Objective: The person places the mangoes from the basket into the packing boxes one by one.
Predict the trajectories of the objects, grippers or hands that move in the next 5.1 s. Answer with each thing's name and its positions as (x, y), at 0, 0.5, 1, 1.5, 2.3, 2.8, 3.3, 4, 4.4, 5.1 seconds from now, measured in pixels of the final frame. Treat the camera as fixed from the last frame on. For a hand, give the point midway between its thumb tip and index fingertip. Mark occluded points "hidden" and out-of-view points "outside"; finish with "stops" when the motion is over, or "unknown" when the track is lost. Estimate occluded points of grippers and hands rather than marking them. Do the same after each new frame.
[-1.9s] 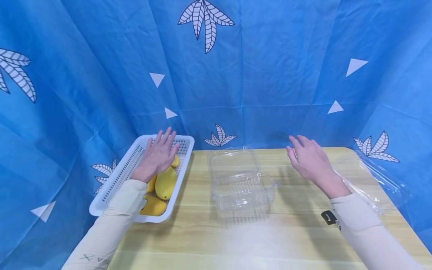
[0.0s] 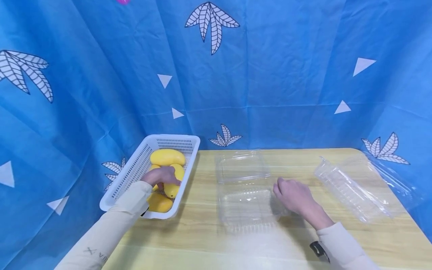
large yellow mango: (173, 182) (174, 181) (174, 180) (170, 176) (172, 161) (176, 149) (184, 144) (198, 150) (200, 152) (201, 153)
clear plastic clamshell box: (248, 203) (247, 203) (246, 206) (246, 206) (245, 200) (245, 198) (246, 196) (244, 195) stops
left hand: (174, 183) (174, 182) (176, 180) (177, 170) (173, 154) (169, 140) (173, 135) (187, 144) (189, 145) (191, 146)

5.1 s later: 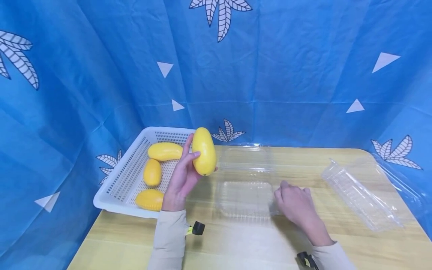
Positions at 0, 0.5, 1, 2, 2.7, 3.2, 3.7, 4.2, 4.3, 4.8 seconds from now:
large yellow mango: (204, 151) (206, 154) (214, 159) (229, 171) (245, 184) (251, 194) (251, 197) (251, 200) stops
left hand: (192, 143) (196, 146) (208, 152) (230, 162) (245, 185) (249, 195) (250, 197) stops

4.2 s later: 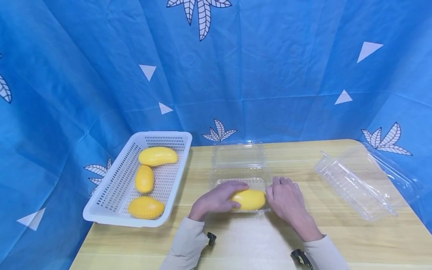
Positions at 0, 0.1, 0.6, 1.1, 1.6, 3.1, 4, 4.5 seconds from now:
left hand: (242, 197) (242, 197) (244, 199) (244, 201) (239, 202) (213, 181) (156, 156) (147, 161)

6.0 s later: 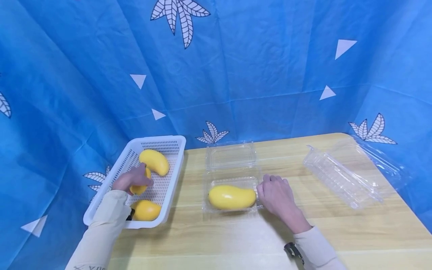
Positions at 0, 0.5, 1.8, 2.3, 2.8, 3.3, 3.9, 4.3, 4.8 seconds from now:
small orange-yellow mango: (140, 181) (143, 173) (189, 164) (202, 165) (206, 164) (208, 162) (215, 162) (225, 170) (231, 178)
left hand: (145, 177) (149, 162) (190, 154) (202, 156) (206, 155) (206, 156) (214, 161) (224, 170) (227, 175)

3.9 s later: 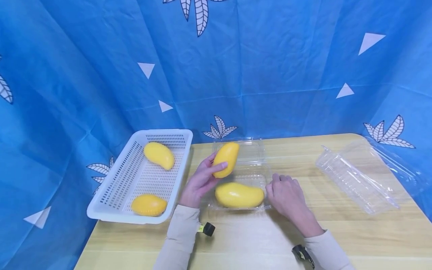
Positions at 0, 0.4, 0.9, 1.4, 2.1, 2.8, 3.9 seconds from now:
small orange-yellow mango: (225, 160) (234, 168) (240, 176) (249, 180) stops
left hand: (223, 158) (233, 168) (236, 173) (236, 178) (232, 172) (205, 155) (210, 151)

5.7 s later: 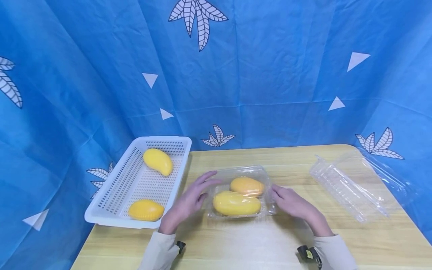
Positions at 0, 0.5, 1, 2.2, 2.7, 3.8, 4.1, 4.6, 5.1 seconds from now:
left hand: (210, 188) (209, 192) (209, 194) (216, 192) (252, 226) (268, 218) (269, 215) stops
right hand: (267, 190) (271, 195) (272, 200) (271, 214) stops

